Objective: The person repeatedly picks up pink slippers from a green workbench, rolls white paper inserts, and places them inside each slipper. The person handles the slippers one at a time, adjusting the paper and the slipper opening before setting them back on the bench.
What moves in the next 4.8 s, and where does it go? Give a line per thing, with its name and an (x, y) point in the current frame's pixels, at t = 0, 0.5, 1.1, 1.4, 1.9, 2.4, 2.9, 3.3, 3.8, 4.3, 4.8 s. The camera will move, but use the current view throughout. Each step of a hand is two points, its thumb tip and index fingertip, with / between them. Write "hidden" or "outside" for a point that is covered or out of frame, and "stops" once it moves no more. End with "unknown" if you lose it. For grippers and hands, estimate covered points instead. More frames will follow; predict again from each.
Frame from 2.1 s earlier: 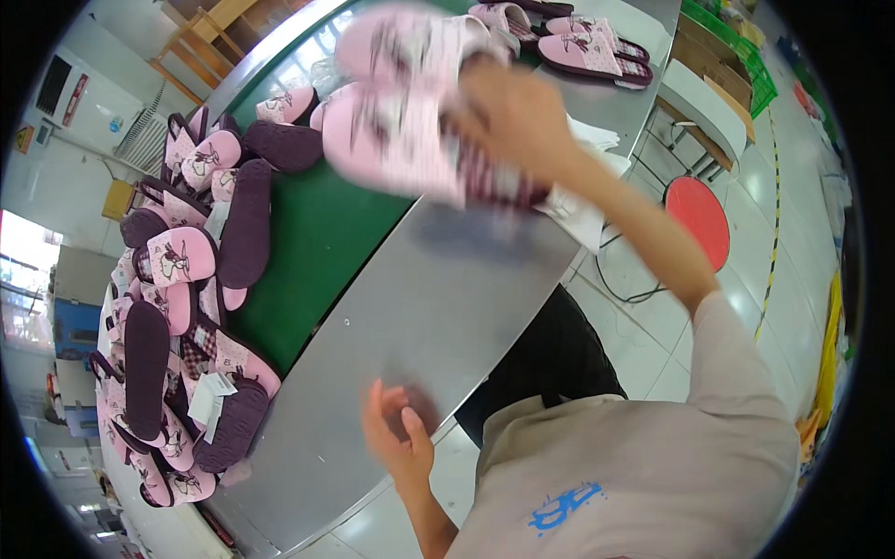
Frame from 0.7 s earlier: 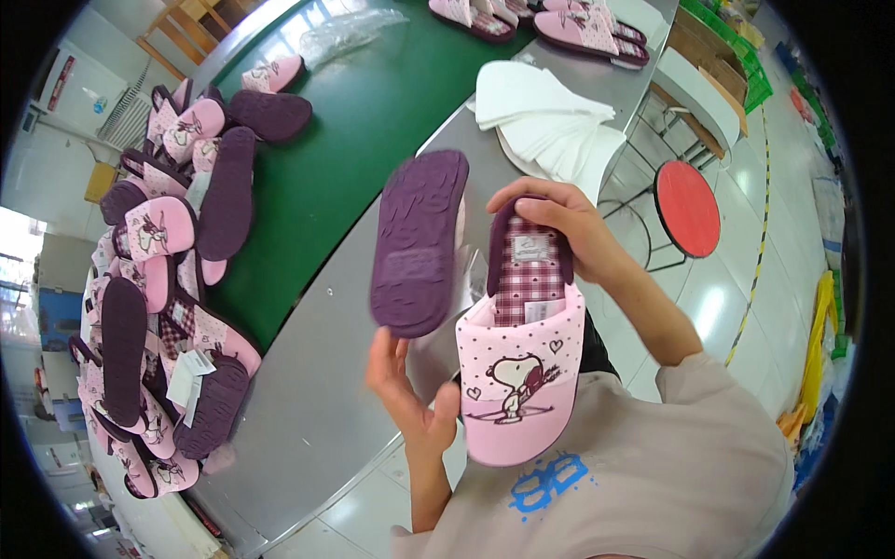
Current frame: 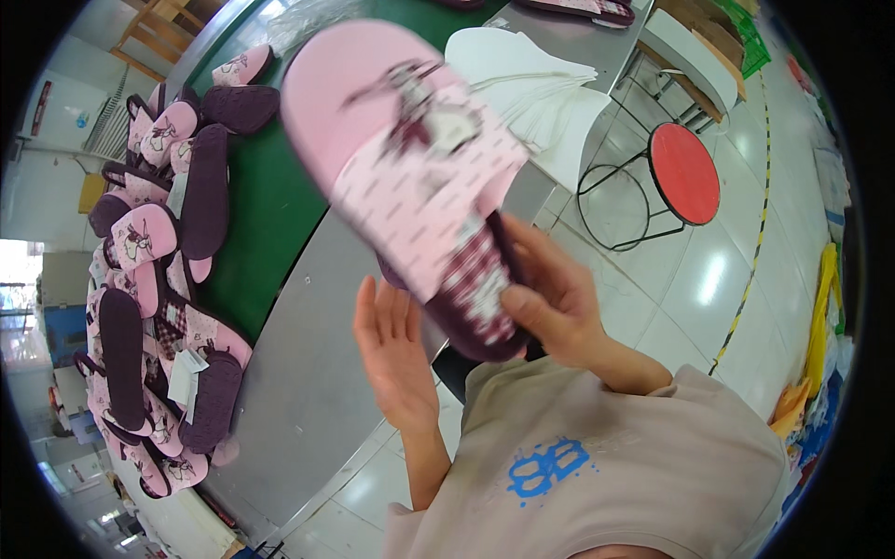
pink cartoon slipper with purple sole: (417, 196) (352, 302) (363, 242) (327, 268) (368, 250) (378, 238) (398, 240) stops
pink cartoon slipper with purple sole: (411, 205) (429, 189) (430, 192) (422, 166) (441, 188) (447, 182) stops
white paper insert: hidden hidden hidden hidden hidden hidden hidden (507, 69) (495, 88) (520, 106) (525, 91)
left hand: (390, 363)/(367, 277) (367, 349)/(393, 296) (361, 284)/(349, 274) (408, 355)/(426, 371) (352, 290)/(353, 285) (397, 287)/(340, 267) (422, 293)/(363, 264) (446, 300)/(438, 272) (465, 310)/(458, 307) (483, 313)/(471, 311) (485, 314)/(476, 305)
right hand: (499, 297)/(483, 218) (476, 272)/(450, 251) (466, 188)/(465, 170) (492, 189)/(481, 174) (487, 170)/(488, 169) (485, 169)/(486, 149) (446, 88)/(451, 49) (440, 87)/(453, 69) (480, 57)/(473, 62) (539, 153)/(545, 109) (550, 135)/(555, 120)

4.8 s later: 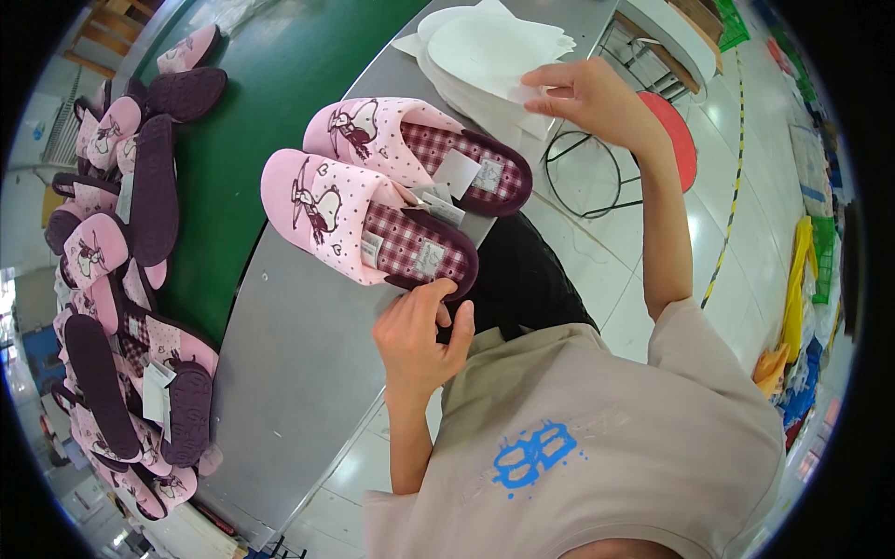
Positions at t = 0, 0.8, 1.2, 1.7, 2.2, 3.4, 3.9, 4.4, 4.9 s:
white paper insert: (496, 56) (501, 50) (499, 53) (547, 73) (434, 312) (447, 341) (446, 359) (444, 361) (472, 255)
left hand: (461, 300)/(451, 291) (453, 294)/(449, 287) (454, 291)/(448, 287) (449, 307)/(428, 280) (377, 348)/(333, 300) (414, 405)/(344, 307) (421, 472)/(355, 293) (386, 419)/(343, 287) (359, 257)/(344, 153)
right hand: (526, 102)/(530, 86) (526, 87)/(533, 98) (534, 95)/(536, 103) (599, 101)/(598, 79) (541, 263)/(515, 241) (490, 395)/(479, 346) (489, 392)/(490, 364) (483, 389)/(485, 354) (502, 288)/(505, 269)

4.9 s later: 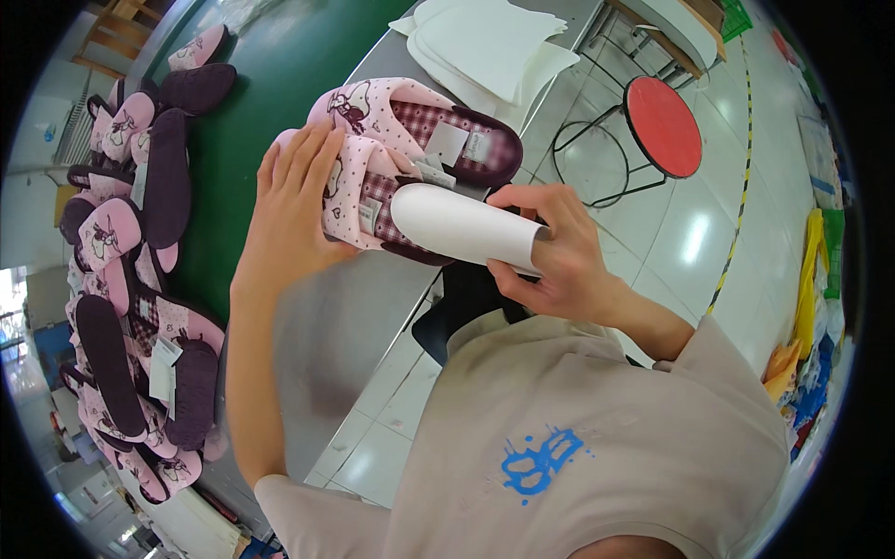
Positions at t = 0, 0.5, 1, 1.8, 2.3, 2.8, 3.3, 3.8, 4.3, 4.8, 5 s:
pink cartoon slipper with purple sole: (365, 196) (368, 213) (362, 219) (362, 218) (362, 213) (360, 219) (377, 214) (399, 257) (400, 250) (383, 251) (392, 238)
white paper insert: (468, 226) (449, 210) (395, 210) (464, 208) (390, 203) hidden hidden hidden hidden hidden hidden
white paper insert: (492, 41) (492, 41) (492, 41) (492, 41) (492, 41) (492, 41) (492, 41) (492, 41) (492, 41) (492, 41) (483, 25)
left hand: (361, 231)/(344, 129) (384, 255)/(354, 179) (391, 257)/(360, 183) (369, 261)/(336, 185) (374, 257)/(337, 177) (380, 255)/(331, 173) (288, 186)/(302, 171) (269, 263)/(282, 245) (319, 306)/(315, 256) (270, 211)/(289, 220) (299, 194)/(307, 183)
right hand: (498, 258)/(499, 236) (486, 244)/(501, 226) (407, 239)/(409, 203) (501, 214)/(481, 184) (398, 229)/(388, 199) (366, 207)/(316, 178) (355, 277)/(356, 230) (381, 340)/(349, 302) (382, 325)/(359, 312) (441, 273)/(425, 254) (484, 66)/(498, 35)

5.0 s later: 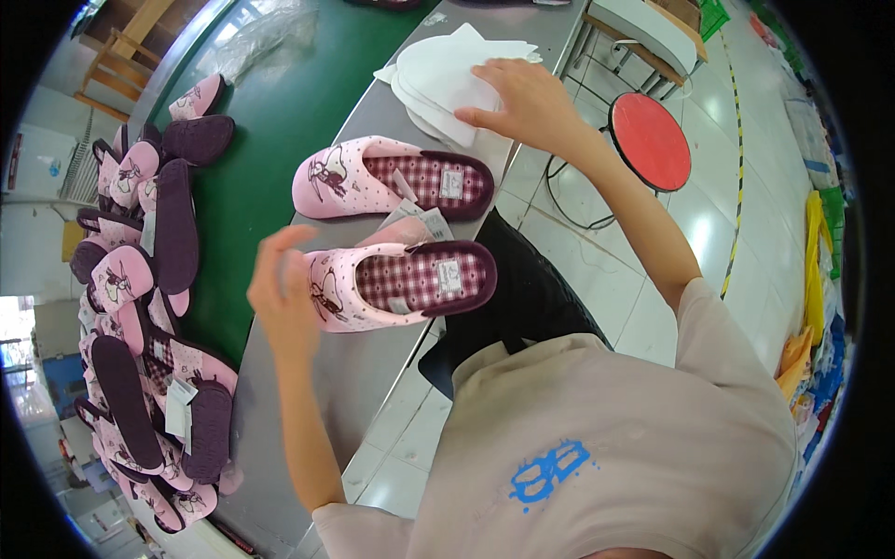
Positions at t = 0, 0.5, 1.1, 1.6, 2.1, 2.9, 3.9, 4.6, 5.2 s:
pink cartoon slipper with purple sole: (392, 179) (392, 179) (392, 179) (392, 179) (374, 180) (382, 178) (371, 190) (356, 198) (365, 194)
white paper insert: (459, 70) (459, 62) (441, 204) (377, 296) (465, 179) (447, 183) (410, 184) (346, 179) hidden
left hand: (300, 250)/(307, 238) (368, 271)/(370, 253) (369, 294)/(336, 212) (358, 300)/(289, 216) (340, 216)/(324, 143) (369, 218)/(351, 146) (341, 227)/(334, 205) (354, 242)/(315, 165) (288, 183)/(299, 185)
right hand: (463, 111)/(475, 77) (479, 93)/(478, 92) (534, 189)/(513, 153) (510, 304)/(484, 286) (504, 203)/(490, 168) (489, 202)/(485, 181) (446, 212)/(470, 193) (360, 198)/(358, 185) (357, 227)/(364, 205)

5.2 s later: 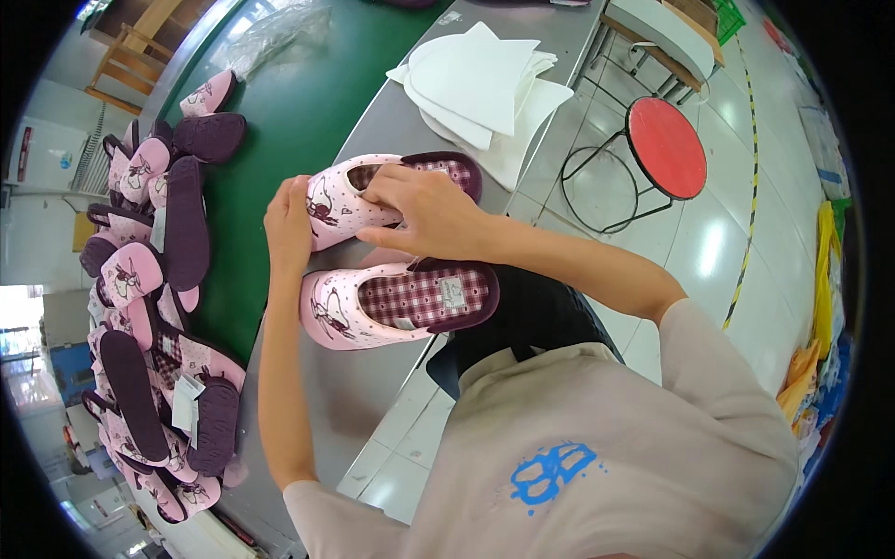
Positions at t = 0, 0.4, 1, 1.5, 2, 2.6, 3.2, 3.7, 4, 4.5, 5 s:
pink cartoon slipper with purple sole: (397, 302) (397, 302) (397, 302) (397, 302) (367, 331) (379, 278) (372, 268) stops
pink cartoon slipper with purple sole: (378, 196) (386, 215) (383, 216) (386, 213) (391, 242) (418, 199) stops
left hand: (300, 182)/(312, 184) (279, 190)/(298, 205) (306, 190)/(311, 221) (291, 174)/(296, 190) (363, 315)/(316, 281) (416, 308)/(380, 286) (407, 272)/(371, 255) (396, 268)/(371, 259) (395, 268)/(377, 263) (395, 268)/(380, 269) (395, 269)/(375, 261)
right hand: (369, 230)/(376, 207) (390, 305)/(363, 264) (342, 278)/(326, 268) (387, 262)/(388, 246) (392, 281)/(406, 262) (424, 278)/(439, 226) (428, 261)/(430, 226) (426, 262)/(429, 225) (437, 243)/(433, 225) (437, 235)/(436, 224) (435, 236)/(429, 217)

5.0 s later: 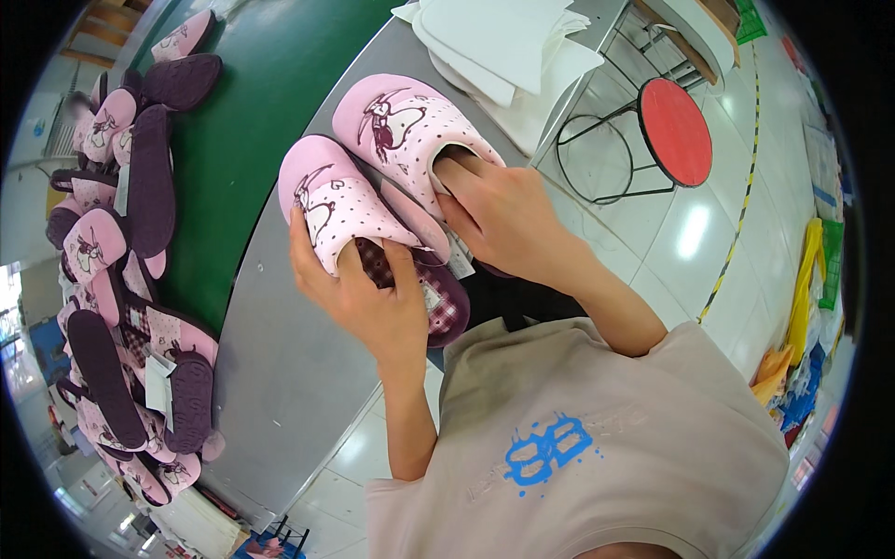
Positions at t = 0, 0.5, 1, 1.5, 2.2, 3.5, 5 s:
pink cartoon slipper with purple sole: (369, 238) (369, 238) (367, 236) (370, 235) (369, 238) (378, 242) outside
pink cartoon slipper with purple sole: (427, 150) (426, 151) (427, 149) (427, 149) (429, 150) (432, 148) outside
left hand: (388, 233)/(365, 223) (390, 239)/(382, 258) (391, 239)/(381, 248) (394, 242)/(384, 247) (396, 259)/(394, 258) (401, 249)/(390, 241) (128, 386)/(92, 400)
right hand: (437, 197)/(432, 176) (431, 189)/(435, 176) (445, 197)/(434, 174) (435, 191)/(437, 176) (450, 209)/(448, 191) (450, 198)/(454, 190) outside

